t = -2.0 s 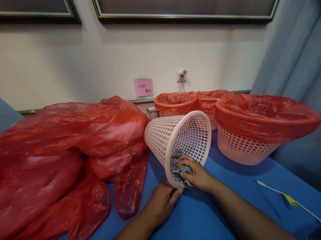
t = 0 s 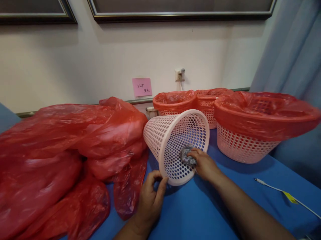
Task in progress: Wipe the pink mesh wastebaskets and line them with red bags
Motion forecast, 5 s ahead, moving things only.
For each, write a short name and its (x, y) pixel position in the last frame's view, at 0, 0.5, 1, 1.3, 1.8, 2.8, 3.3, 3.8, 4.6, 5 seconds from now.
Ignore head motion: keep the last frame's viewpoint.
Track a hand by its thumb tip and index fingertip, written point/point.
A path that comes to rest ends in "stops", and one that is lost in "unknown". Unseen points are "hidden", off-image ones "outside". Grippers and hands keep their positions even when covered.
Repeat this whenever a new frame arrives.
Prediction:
grey cleaning cloth: (188, 157) (170, 172) (185, 159) (182, 160) (194, 147) (193, 146) (180, 166) (158, 147) (200, 157) (171, 192)
left hand: (166, 179)/(167, 178) (145, 171)/(144, 169) unknown
right hand: (196, 167)/(185, 157) (180, 184)/(167, 172) (183, 173)/(184, 154) (187, 170)/(180, 155) (202, 159)/(191, 148) (203, 155)/(190, 147) (192, 170)/(180, 161) (170, 162)/(155, 161) (208, 167)/(197, 156) (181, 210)/(166, 192)

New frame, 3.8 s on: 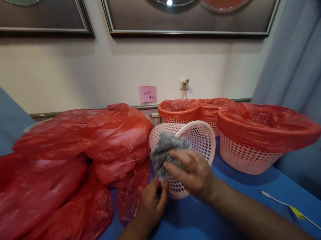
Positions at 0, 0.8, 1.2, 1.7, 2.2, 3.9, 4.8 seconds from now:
pink mesh wastebasket: (180, 153) (178, 152) (179, 148) (176, 152) (179, 141) (177, 150) (178, 151)
grey cleaning cloth: (167, 152) (204, 164) (179, 198) (188, 119) (169, 161) hidden (217, 169)
right hand: (177, 168)/(164, 165) (212, 175)/(201, 163) (187, 217)/(173, 197) (191, 126)/(182, 114) (170, 187)/(164, 184) unknown

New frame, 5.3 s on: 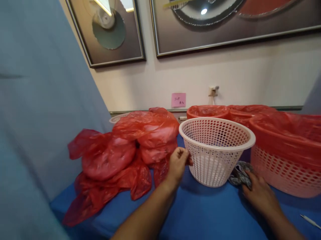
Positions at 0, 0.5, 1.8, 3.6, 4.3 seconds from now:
grey cleaning cloth: (241, 175) (251, 185) stops
red plastic bag: hidden hidden (144, 202) (168, 219) (179, 225)
left hand: (188, 149)/(187, 156) (145, 186)/(144, 184) (109, 178)/(105, 169) (133, 212)/(137, 200) (152, 194)/(152, 182)
right hand: (243, 183)/(244, 171) (243, 207)/(237, 196) (182, 195)/(177, 199) (202, 200)/(198, 194) (202, 228)/(197, 229)

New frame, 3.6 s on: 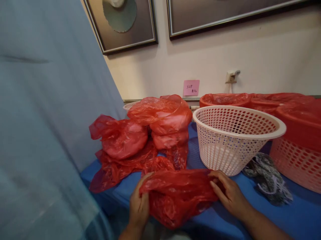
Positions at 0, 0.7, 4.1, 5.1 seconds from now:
red plastic bag: (178, 195) (188, 201) (173, 178) (184, 188)
left hand: (147, 185)/(150, 176) (164, 172)/(164, 162) (137, 147)/(135, 146) (176, 167)/(173, 160)
right hand: (212, 183)/(208, 178) (209, 206)/(205, 207) (185, 219)/(180, 207) unknown

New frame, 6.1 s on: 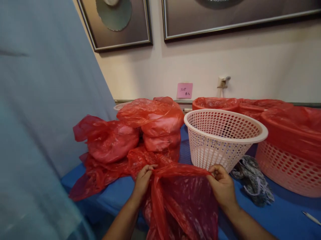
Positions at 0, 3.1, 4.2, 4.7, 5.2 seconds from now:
red plastic bag: (182, 201) (215, 104) (221, 113) (222, 114) (217, 117)
left hand: (153, 171)/(153, 173) (190, 103)/(184, 101) (185, 130)/(198, 121) (186, 125)/(190, 131) (190, 132)/(191, 134)
right hand: (203, 174)/(209, 175) (222, 179)/(217, 179) (270, 142)/(256, 141) (281, 139)/(275, 144) (262, 130)/(265, 140)

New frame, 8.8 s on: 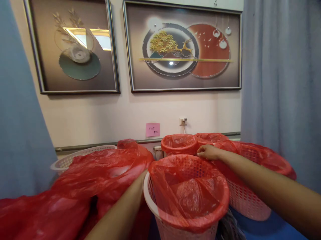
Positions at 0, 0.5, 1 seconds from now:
pink mesh wastebasket: (187, 203) (187, 212) (187, 215)
right hand: (195, 156)/(195, 155) (218, 210)/(207, 203) (217, 211)/(206, 202)

